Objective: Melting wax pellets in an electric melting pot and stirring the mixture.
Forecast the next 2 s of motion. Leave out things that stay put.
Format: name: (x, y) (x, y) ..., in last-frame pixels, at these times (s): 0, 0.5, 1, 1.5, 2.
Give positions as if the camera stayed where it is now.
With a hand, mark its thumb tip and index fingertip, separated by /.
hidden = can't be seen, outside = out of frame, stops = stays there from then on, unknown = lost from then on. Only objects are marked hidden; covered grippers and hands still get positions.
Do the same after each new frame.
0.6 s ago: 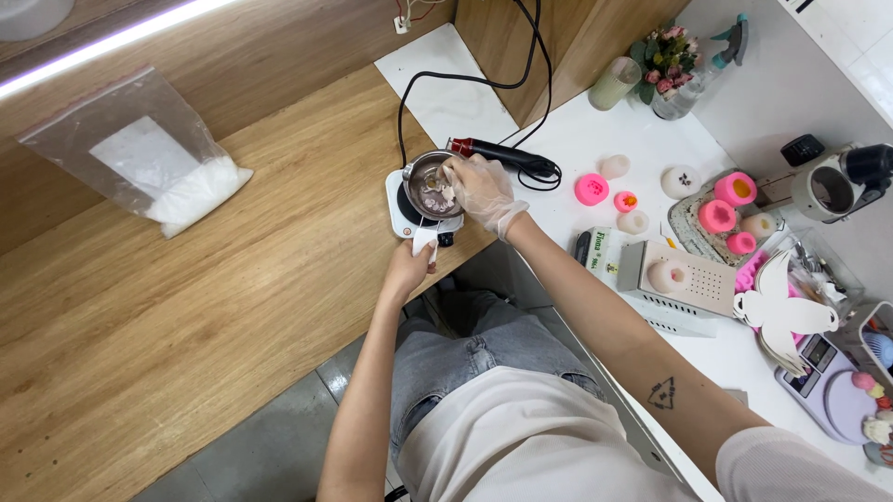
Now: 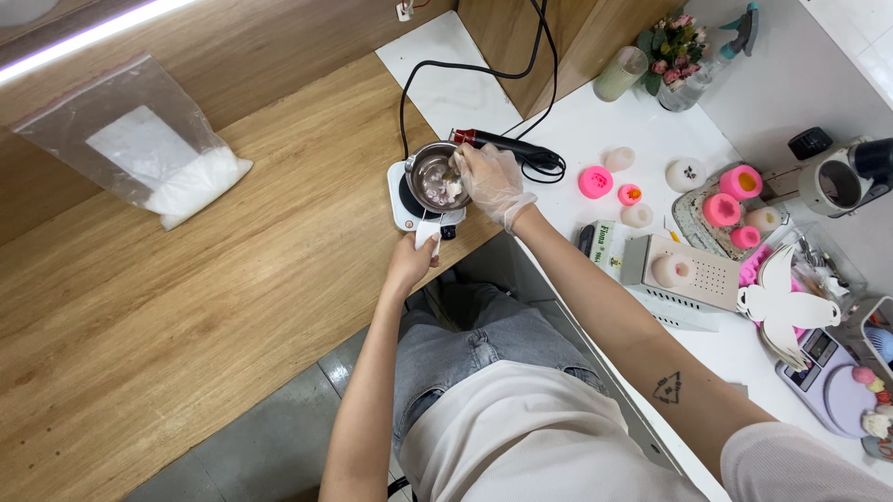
right hand: (458, 156)/(458, 159) (468, 154)/(467, 160) (475, 158)/(471, 165) (483, 154)/(480, 159) (476, 157)/(471, 160)

